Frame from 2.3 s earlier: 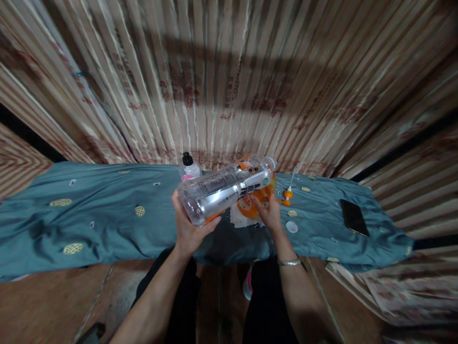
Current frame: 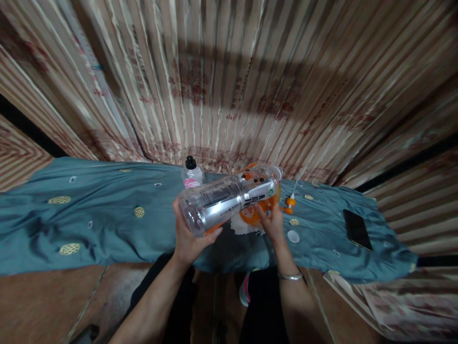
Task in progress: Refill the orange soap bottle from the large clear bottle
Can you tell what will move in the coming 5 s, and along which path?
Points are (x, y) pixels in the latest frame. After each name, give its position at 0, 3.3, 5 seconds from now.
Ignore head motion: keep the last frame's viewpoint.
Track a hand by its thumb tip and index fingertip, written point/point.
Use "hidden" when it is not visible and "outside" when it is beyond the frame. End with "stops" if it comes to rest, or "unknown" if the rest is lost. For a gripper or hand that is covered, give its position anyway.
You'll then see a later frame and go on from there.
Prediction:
left hand: (222, 225)/(190, 195) (210, 226)/(192, 200) unknown

